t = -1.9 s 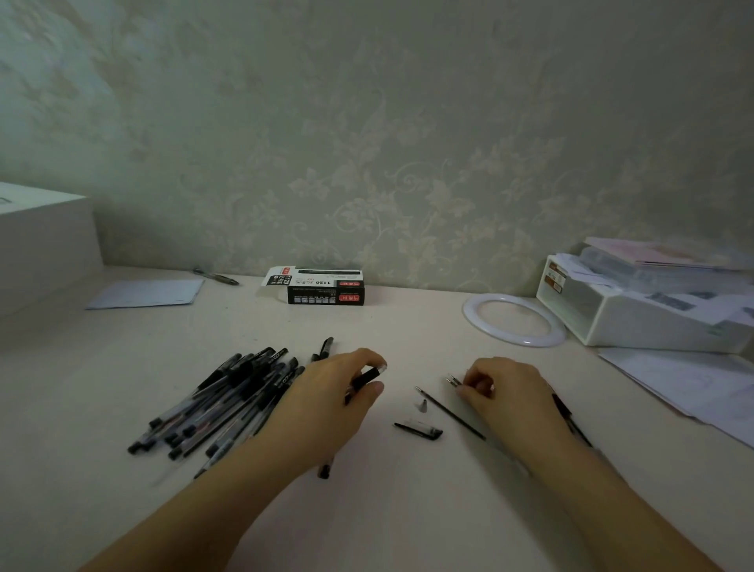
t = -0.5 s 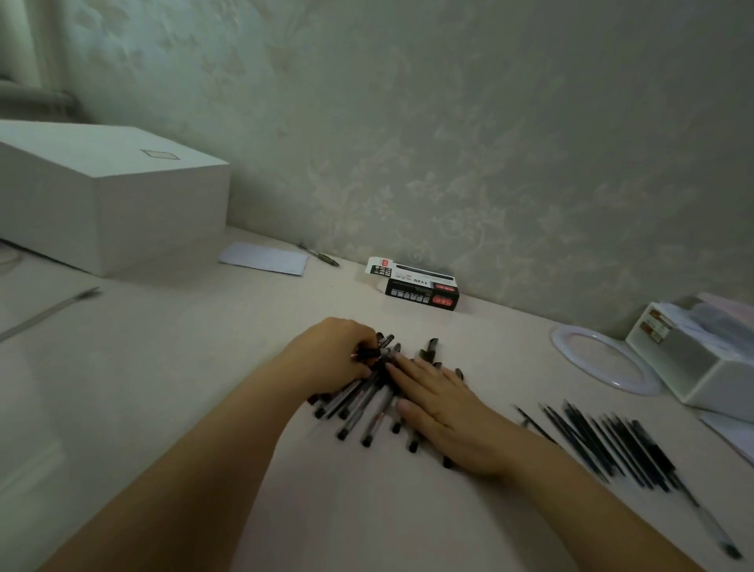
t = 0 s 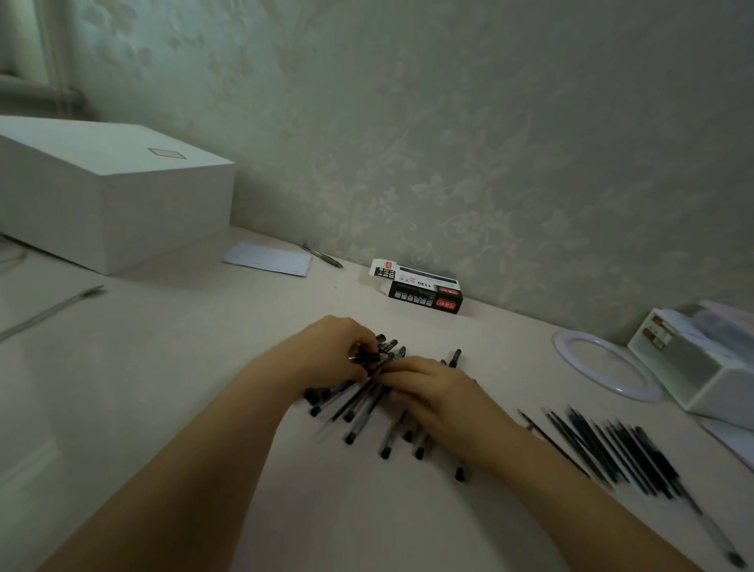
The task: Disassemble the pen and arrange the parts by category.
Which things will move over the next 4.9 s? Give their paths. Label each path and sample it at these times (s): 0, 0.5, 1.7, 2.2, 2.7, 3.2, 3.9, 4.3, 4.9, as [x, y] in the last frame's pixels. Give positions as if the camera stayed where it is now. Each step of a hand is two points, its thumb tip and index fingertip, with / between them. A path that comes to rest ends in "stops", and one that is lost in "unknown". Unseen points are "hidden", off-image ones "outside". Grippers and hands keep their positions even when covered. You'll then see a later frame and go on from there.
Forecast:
clear gel pen with black grip: [362, 356] [358, 352] [441, 387] [440, 382] [449, 387] [455, 394] [454, 407] [471, 408] [469, 409]
silver cone pen tip: [536, 429] [536, 429] [536, 429] [536, 429] [536, 429] hidden hidden [506, 405] [502, 407]
black ink refill: [356, 396] [350, 403] [540, 370] [537, 374] [543, 375] [511, 387] hidden hidden hidden
pile of black gel pens: [379, 399] [375, 400] [362, 374] stops
left hand: [367, 369]/[376, 358] [361, 359]/[372, 351] [476, 377]/[476, 383] [472, 374]/[476, 383] [482, 385]/[487, 393] [488, 391]/[493, 394] [485, 407]/[490, 408] [499, 404]/[506, 408] [497, 406]/[495, 404]
right hand: [394, 391]/[371, 375] [385, 387]/[361, 385] [571, 361]/[545, 364] [565, 361]/[544, 369] [569, 359]/[551, 368] [526, 377]/[500, 387] [521, 423]/[522, 423] [504, 414]/[502, 408] [502, 413]/[500, 402]

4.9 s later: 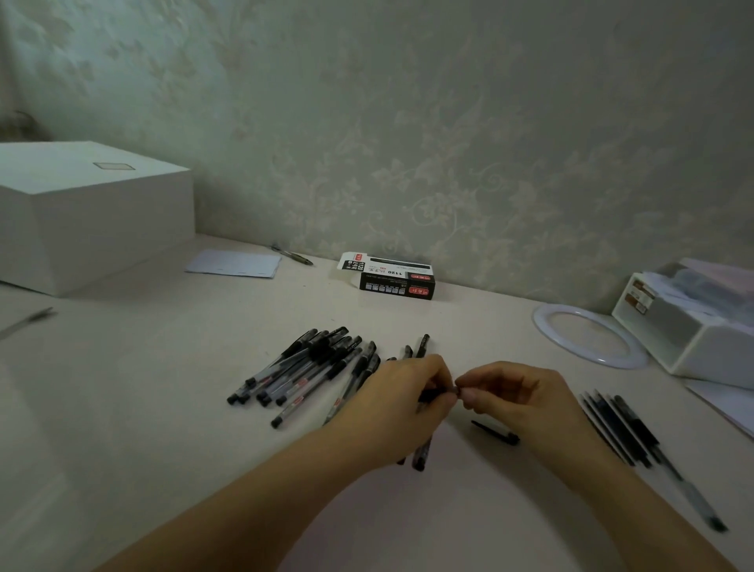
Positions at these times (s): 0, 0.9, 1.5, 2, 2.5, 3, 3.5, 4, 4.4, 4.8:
clear gel pen with black grip: [429, 395] [434, 387] [429, 372] [406, 372] [423, 383] [426, 394] [442, 385] [458, 405] [442, 379] [430, 394]
clear gel pen with black grip: [668, 463] [668, 463] [668, 463] [668, 463] [668, 463] [668, 463] [668, 463] [631, 411] [632, 406] [550, 384]
black pen cap: [496, 432] [496, 432] [496, 432] [481, 412] [465, 390] [471, 407] [488, 386] [471, 393] [446, 371] [443, 378]
black pen cap: [624, 408] [624, 408] [624, 408] [624, 408] [624, 408] [624, 408] [624, 408] [624, 404] [624, 396] [565, 333]
silver cone pen tip: [458, 390] [462, 389] [460, 372] [435, 376] hidden hidden hidden hidden hidden hidden
left hand: [456, 389]/[457, 387] [457, 389]/[464, 378] [446, 374]/[449, 370] [424, 375]/[430, 370] [441, 387]/[451, 381] [450, 402]/[458, 398] [466, 387]/[472, 382] [464, 393]/[482, 380] [446, 393]/[461, 384] [502, 383]/[481, 367]
right hand: [461, 397]/[457, 385] [468, 385]/[462, 390] [475, 376]/[475, 388] [489, 377]/[487, 387] [455, 398]/[451, 373] [451, 411]/[457, 408] [470, 399]/[469, 383] [624, 408]/[654, 434] [632, 411]/[645, 431] [556, 344]/[542, 352]

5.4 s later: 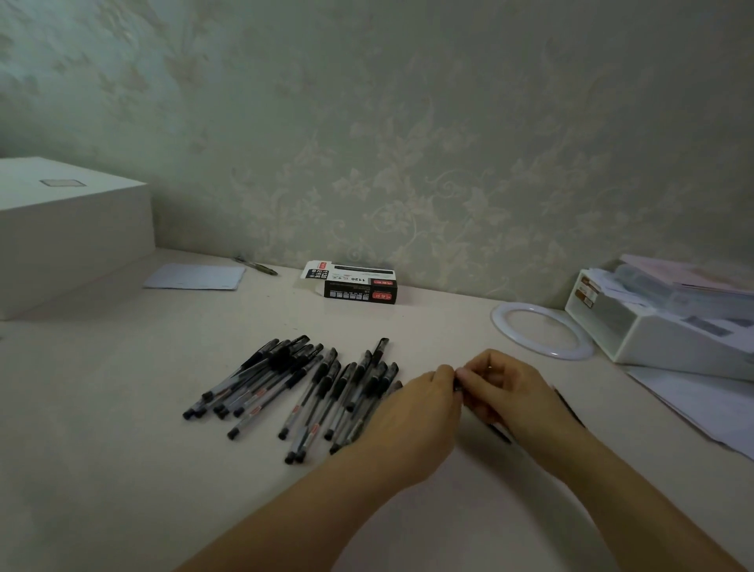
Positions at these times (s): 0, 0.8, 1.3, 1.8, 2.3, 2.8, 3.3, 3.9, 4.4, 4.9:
clear gel pen with black grip: [456, 386] [440, 397] [449, 391] [455, 390] [455, 388] [447, 379] [447, 374] [445, 380] [429, 380] [361, 357]
black pen cap: [463, 379] [457, 414] [465, 413] stops
silver cone pen tip: hidden [448, 398] [463, 394] [465, 393] [466, 391] [490, 371] [441, 427] stops
black ink refill: hidden hidden hidden hidden hidden [463, 375] [462, 370] [502, 362] [515, 391] hidden
left hand: [461, 386]/[454, 393] [442, 393]/[436, 386] [460, 390]/[456, 390] [460, 387]/[457, 394] [463, 387]/[463, 385] [447, 372]/[454, 371] [443, 370]/[452, 369] [457, 376]/[461, 375] [439, 375]/[439, 376] [374, 366]/[374, 360]
right hand: [454, 370]/[455, 385] [451, 414]/[462, 410] [462, 387]/[459, 396] [467, 385]/[458, 392] [466, 383]/[461, 397] [485, 366]/[489, 370] [442, 420]/[443, 410] [533, 345]/[517, 351] [501, 387]/[513, 398] [492, 378]/[492, 377]

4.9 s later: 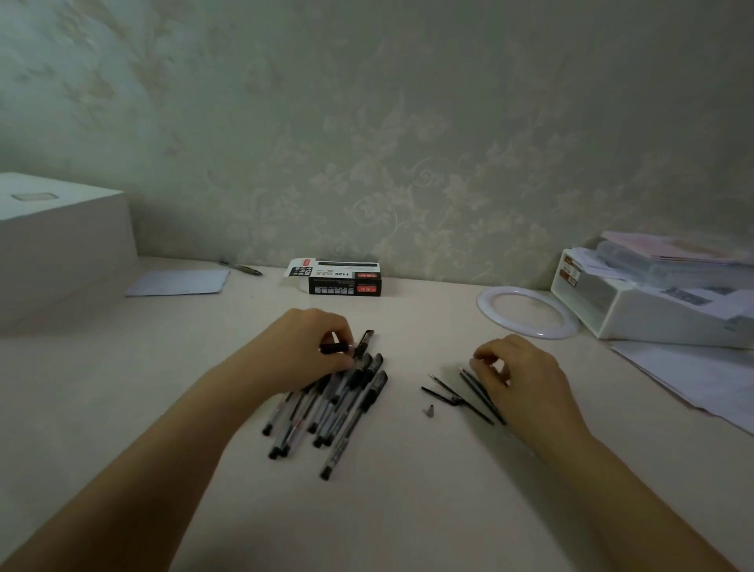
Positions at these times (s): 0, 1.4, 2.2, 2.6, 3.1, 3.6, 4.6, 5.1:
clear gel pen with black grip: [335, 348] [293, 361] [251, 337] [243, 351] [219, 346] [218, 352] [245, 331] [326, 342]
black ink refill: hidden hidden hidden hidden hidden [242, 381] [265, 361] [360, 339]
pile of black gel pens: [312, 401] [302, 400] [276, 395] [268, 394] [263, 393] [271, 400] [289, 389] [289, 389]
left hand: [354, 357]/[354, 351] [302, 388]/[313, 373] [257, 359]/[270, 347] [246, 369]/[257, 352] [229, 363]/[227, 354] [219, 365]/[220, 364] [263, 352]/[234, 359] [358, 344]/[349, 352]
right hand: [473, 361]/[474, 360] [378, 407]/[355, 373] [303, 400]/[286, 358] [280, 393]/[270, 352] [275, 392]/[264, 360] [276, 394]/[258, 366] [278, 354]/[276, 345] [358, 339]/[350, 349]

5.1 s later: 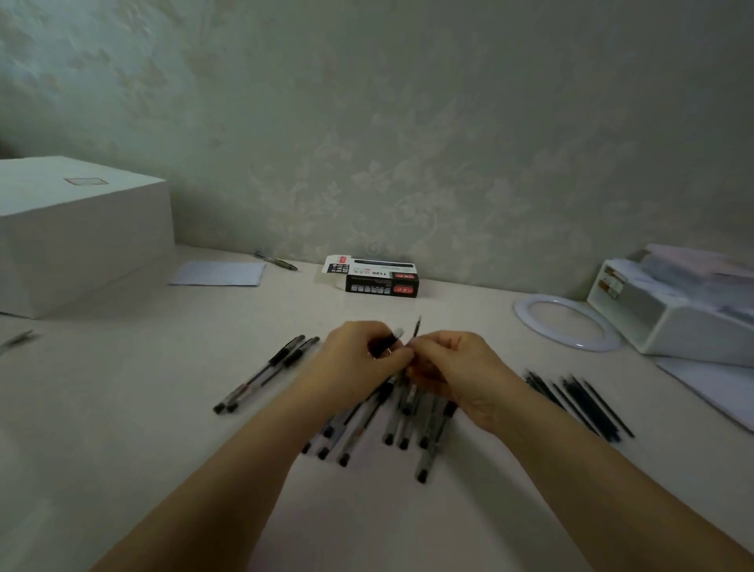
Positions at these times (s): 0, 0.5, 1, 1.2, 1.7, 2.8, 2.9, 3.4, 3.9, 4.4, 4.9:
clear gel pen with black grip: [382, 343] [458, 362] [465, 371] [467, 374] [460, 366] [460, 384] [460, 385] [468, 386] stops
silver cone pen tip: hidden [490, 419] [490, 419] [490, 419] [490, 419] [492, 384] stops
black ink refill: [412, 342] [548, 350] [533, 352] [535, 354] [485, 353] hidden hidden hidden hidden hidden hidden
left hand: [415, 347]/[404, 355] [488, 356]/[491, 366] [491, 367]/[498, 370] [494, 370]/[502, 373] [486, 357]/[493, 344] [486, 387]/[493, 389] [488, 388]/[495, 387] [492, 390]/[498, 388] stops
right hand: [411, 342]/[403, 351] [565, 342]/[546, 336] [546, 344]/[545, 345] [546, 344]/[543, 345] [486, 404]/[492, 388] [492, 388]/[492, 380] [490, 388]/[492, 380] [496, 376]/[499, 403] [498, 372]/[497, 399] [493, 380]/[491, 387] [497, 378]/[496, 393]

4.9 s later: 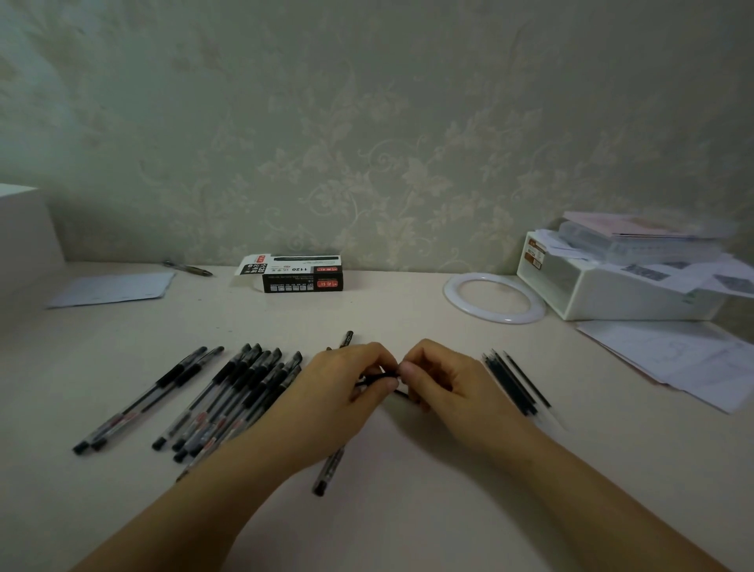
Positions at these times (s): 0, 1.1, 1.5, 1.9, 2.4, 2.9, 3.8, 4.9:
clear gel pen with black grip: [372, 379] [351, 358] [352, 371] [354, 371] [360, 376] [363, 374] [364, 376] [356, 377]
black pen cap: [408, 395] [408, 395] [412, 381] [410, 360] [405, 368] [406, 372] [404, 374] [360, 372]
silver cone pen tip: [401, 374] [381, 350] [384, 363] [390, 363] hidden hidden hidden hidden
left hand: [400, 378]/[403, 376] [373, 353]/[372, 355] [374, 363]/[376, 365] [379, 365]/[383, 365] [389, 372]/[396, 370] [390, 373]/[393, 377] [391, 374]/[392, 379] [353, 371]/[366, 355]
right hand: [400, 367]/[401, 383] [408, 366]/[416, 368] [408, 378]/[410, 377] [412, 363]/[405, 356] [398, 375]/[391, 364] [398, 378]/[393, 368] [396, 380]/[391, 369] [413, 383]/[419, 353]

